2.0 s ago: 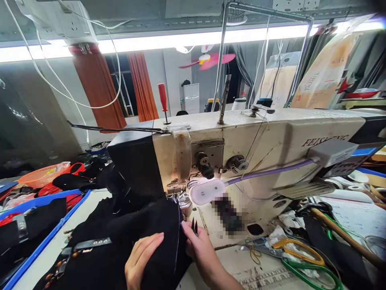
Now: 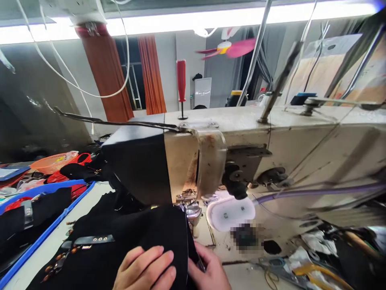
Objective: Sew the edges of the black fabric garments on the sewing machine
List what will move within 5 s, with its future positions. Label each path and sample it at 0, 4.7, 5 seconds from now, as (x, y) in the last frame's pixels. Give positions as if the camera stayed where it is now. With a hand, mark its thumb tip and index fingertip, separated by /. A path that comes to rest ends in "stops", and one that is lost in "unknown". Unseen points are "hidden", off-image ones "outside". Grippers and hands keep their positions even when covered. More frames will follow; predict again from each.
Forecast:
black fabric garment: (157, 234) (147, 224) (161, 222)
small thread snips: (201, 264) hidden (202, 246)
left hand: (166, 280)/(175, 273) (176, 225)/(187, 218) (166, 240)/(174, 240)

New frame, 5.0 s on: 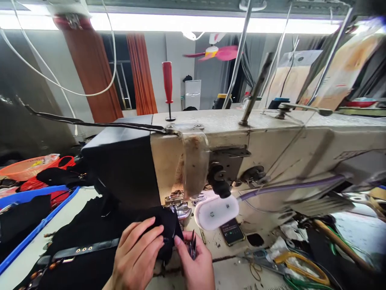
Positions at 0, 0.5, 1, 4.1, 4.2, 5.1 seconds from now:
black fabric garment: (151, 226) (152, 230) (148, 230) (148, 226) (147, 223) (152, 234)
small thread snips: (192, 246) (192, 250) (196, 253) hidden hidden (197, 229)
left hand: (156, 244)/(164, 243) (156, 235)/(164, 224) (164, 247)/(172, 242) (163, 230)/(174, 225) (164, 228)/(173, 222) (167, 216)/(173, 217)

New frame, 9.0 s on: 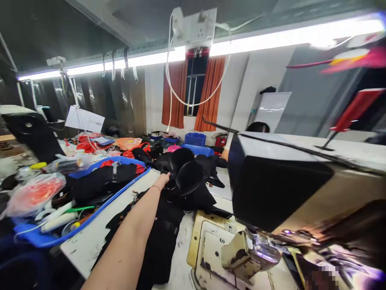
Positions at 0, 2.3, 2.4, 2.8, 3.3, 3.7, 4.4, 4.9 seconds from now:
black fabric garment: (154, 238) (135, 256) (155, 272) (171, 286) outside outside outside outside
small thread snips: hidden hidden (183, 245) (209, 280) outside outside outside outside

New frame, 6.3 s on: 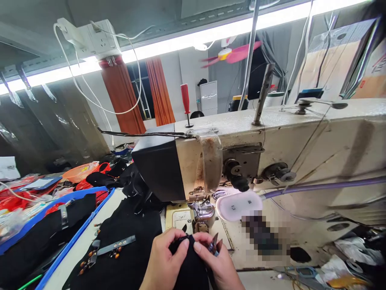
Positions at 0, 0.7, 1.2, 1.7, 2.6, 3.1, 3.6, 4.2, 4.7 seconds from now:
black fabric garment: (188, 266) (186, 242) (186, 237) (186, 235) (187, 243) (177, 258) (175, 249) (186, 259) (186, 253)
small thread snips: (214, 246) (218, 232) (218, 231) (217, 230) (217, 263) (209, 254) (206, 258) (221, 265) (219, 260)
left hand: (187, 240)/(189, 244) (194, 212)/(198, 213) (192, 211)/(192, 209) (194, 211)/(194, 214) (189, 266)/(183, 240) unknown
right hand: (195, 242)/(191, 241) (198, 223)/(196, 228) unknown

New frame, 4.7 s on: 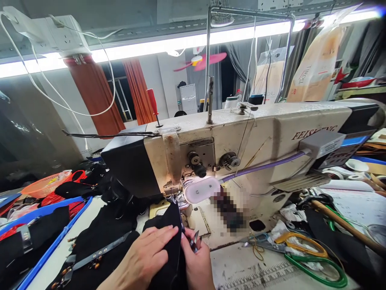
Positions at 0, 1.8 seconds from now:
black fabric garment: (166, 242) (167, 224)
left hand: (162, 256)/(164, 267) (172, 228)/(168, 234)

